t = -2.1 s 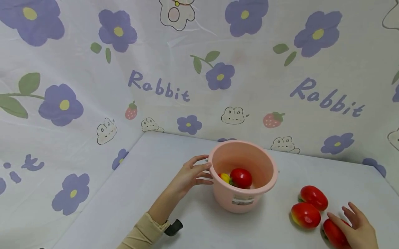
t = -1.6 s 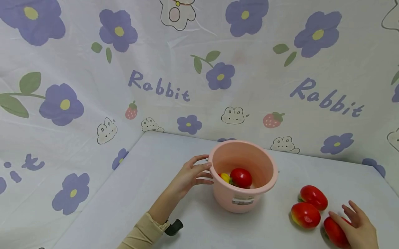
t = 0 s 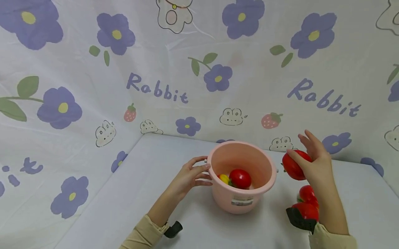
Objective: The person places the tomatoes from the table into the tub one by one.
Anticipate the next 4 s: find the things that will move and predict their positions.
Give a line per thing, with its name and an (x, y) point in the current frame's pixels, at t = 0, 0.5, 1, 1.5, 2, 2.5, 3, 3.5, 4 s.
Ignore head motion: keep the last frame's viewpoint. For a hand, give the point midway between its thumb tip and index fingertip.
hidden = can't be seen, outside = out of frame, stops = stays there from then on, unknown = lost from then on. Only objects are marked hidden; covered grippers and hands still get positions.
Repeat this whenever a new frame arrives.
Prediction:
red and yellow toy tomato: (297, 165) (281, 152) (265, 146) (250, 143) (240, 138) (228, 147) (232, 167) stops
right hand: (292, 137) (277, 127) (260, 123) (245, 120) (236, 117) (226, 116) (232, 120) (249, 123) (267, 128)

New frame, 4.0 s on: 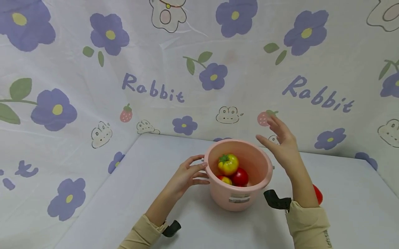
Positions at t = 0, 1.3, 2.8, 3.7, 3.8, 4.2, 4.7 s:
red and yellow toy tomato: (317, 194) (317, 194) (309, 191) (310, 177) (309, 175) (302, 160) (286, 145)
right hand: (262, 125) (300, 157) (305, 173) (306, 160) (305, 158) (298, 144) (281, 131)

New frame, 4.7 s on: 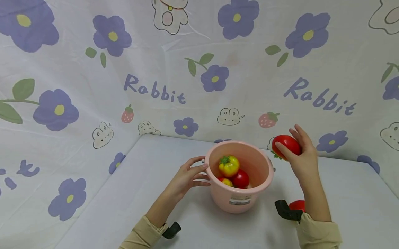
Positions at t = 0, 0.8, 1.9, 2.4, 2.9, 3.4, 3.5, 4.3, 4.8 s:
red and yellow toy tomato: (287, 147) (255, 137) (225, 145) (249, 177) stops
right hand: (283, 133) (252, 125) (223, 125) (227, 126) (237, 131) (252, 135) (255, 137) (278, 149) (292, 161)

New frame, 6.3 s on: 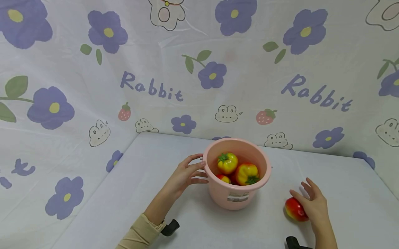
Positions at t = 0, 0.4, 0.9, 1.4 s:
red and yellow toy tomato: (297, 209) (297, 203) (296, 182) hidden
right hand: (294, 177) (294, 173) (293, 153) unknown

